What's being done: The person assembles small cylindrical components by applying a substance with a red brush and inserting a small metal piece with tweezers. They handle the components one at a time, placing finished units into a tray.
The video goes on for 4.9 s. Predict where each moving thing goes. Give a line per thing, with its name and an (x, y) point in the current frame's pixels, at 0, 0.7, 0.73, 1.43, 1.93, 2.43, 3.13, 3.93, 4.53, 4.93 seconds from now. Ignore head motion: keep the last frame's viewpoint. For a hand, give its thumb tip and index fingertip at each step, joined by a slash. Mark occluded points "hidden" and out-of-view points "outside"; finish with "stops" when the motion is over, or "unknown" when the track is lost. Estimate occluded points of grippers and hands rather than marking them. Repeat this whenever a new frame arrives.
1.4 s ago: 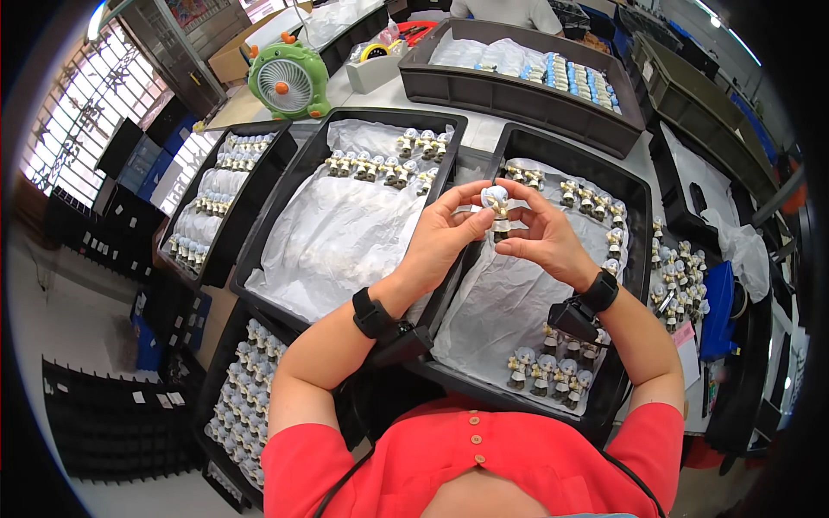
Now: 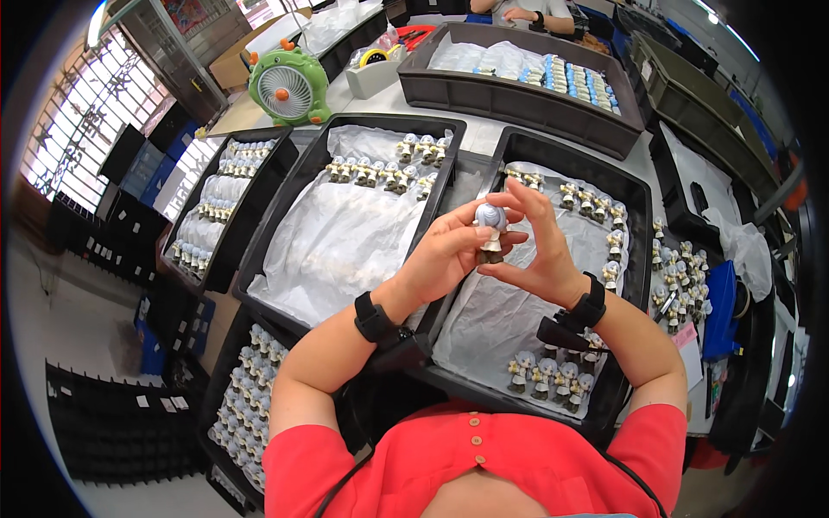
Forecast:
small white and gold figurine: (490, 232) (484, 215) (483, 213) (462, 202) (390, 140) (388, 144) (402, 145) (386, 145) stops
small white and gold figurine: (601, 208) (601, 208) (601, 208) (601, 208) (601, 208) (601, 208) (601, 208) (601, 208) (575, 200) (555, 194)
left hand: (489, 230)/(509, 198) (470, 204)/(485, 188) (470, 203)/(484, 187) (464, 199)/(466, 188) (394, 138)/(383, 131) (390, 139)/(379, 132) (401, 151)/(393, 146) (384, 144)/(380, 140) (418, 149)/(420, 142) (493, 231)/(501, 220)
right hand: (490, 268)/(510, 182) (499, 248)/(515, 224) (500, 245)/(517, 225) (497, 244)/(505, 229) (528, 209)/(528, 187) (531, 205)/(530, 187) (523, 210)/(522, 200) (520, 219)/(519, 209) (585, 199)/(587, 193) (597, 207)/(609, 202)

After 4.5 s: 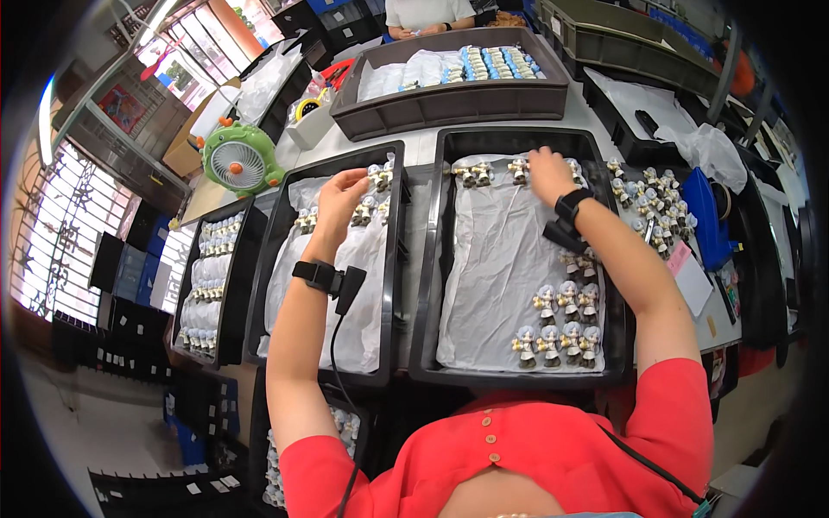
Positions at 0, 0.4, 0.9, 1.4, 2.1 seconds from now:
small white and gold figurine: (520, 172) (498, 174) (466, 179) (434, 205) (435, 211)
left hand: (366, 180)/(366, 173) (445, 228)/(452, 216) (448, 213)/(430, 180) (449, 224)/(424, 184) (425, 209)/(422, 186)
right hand: (535, 169)/(536, 162) (551, 171)/(562, 162) (483, 180)/(478, 167) (453, 227)/(441, 191) (457, 235)/(440, 192)

